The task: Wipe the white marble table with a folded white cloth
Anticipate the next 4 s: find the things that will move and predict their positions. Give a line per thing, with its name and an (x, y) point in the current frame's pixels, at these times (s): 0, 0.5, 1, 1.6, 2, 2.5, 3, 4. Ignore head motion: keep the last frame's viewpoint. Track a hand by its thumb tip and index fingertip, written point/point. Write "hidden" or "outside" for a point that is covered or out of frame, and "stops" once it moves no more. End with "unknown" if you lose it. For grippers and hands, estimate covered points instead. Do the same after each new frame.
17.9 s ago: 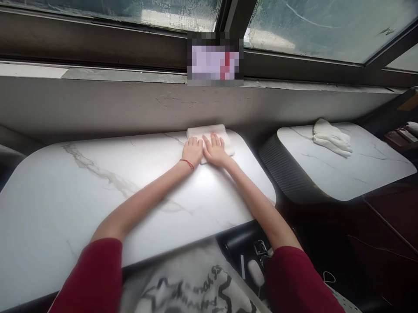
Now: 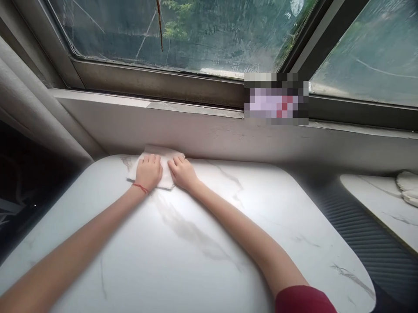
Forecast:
folded white cloth: (159, 167) (158, 166) (188, 270) (192, 229) (199, 178) (203, 178) (250, 240) (225, 188)
left hand: (159, 164)/(157, 163) (162, 164)/(160, 162) (184, 262)/(183, 259) (187, 225)/(189, 222) (185, 193)/(192, 182) (189, 197)/(191, 177) (219, 257)/(229, 249) (207, 210)/(213, 196)
right hand: (171, 169)/(170, 168) (172, 169)/(170, 165) (203, 240)/(202, 247) (191, 232)/(196, 224) (197, 184)/(199, 167) (202, 184)/(207, 174) (255, 259)/(254, 268) (216, 187)/(216, 184)

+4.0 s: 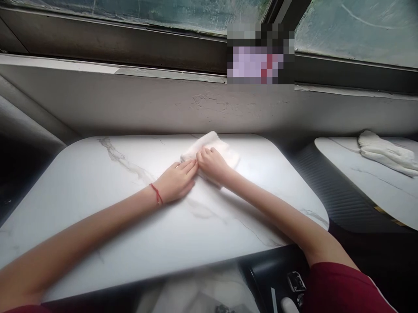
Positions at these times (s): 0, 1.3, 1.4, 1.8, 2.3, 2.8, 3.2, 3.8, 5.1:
folded white cloth: (210, 158) (286, 213) (299, 208) (277, 174) (235, 143) (237, 144) (243, 158) (234, 194) (197, 152)
left hand: (194, 180)/(200, 167) (261, 228)/(262, 208) (267, 218)/(271, 202) (257, 185)/(257, 176) (223, 150)/(221, 147) (221, 150)/(223, 146) (224, 166)/(225, 160) (229, 217)/(234, 210) (186, 158)/(188, 154)
right hand: (202, 158)/(202, 157) (267, 203)/(274, 195) (275, 196)/(288, 193) (262, 170)/(270, 165) (227, 143)/(229, 136) (226, 142)/(230, 135) (227, 158)/(230, 151) (225, 207)/(218, 187) (187, 157)/(190, 150)

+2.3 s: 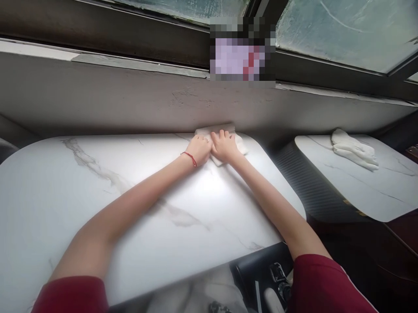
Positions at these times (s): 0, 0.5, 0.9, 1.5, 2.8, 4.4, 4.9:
folded white cloth: (219, 143) (221, 144) (226, 160) (216, 198) (179, 153) hidden (110, 177)
left hand: (207, 151)/(205, 148) (205, 151)/(207, 147) (207, 168)/(208, 162) (211, 223)/(216, 216) (167, 161)/(169, 157) unknown
right hand: (211, 143)/(213, 136) (211, 142)/(214, 134) (210, 159)/(214, 152) (208, 212)/(201, 192) (169, 159)/(172, 152) unknown

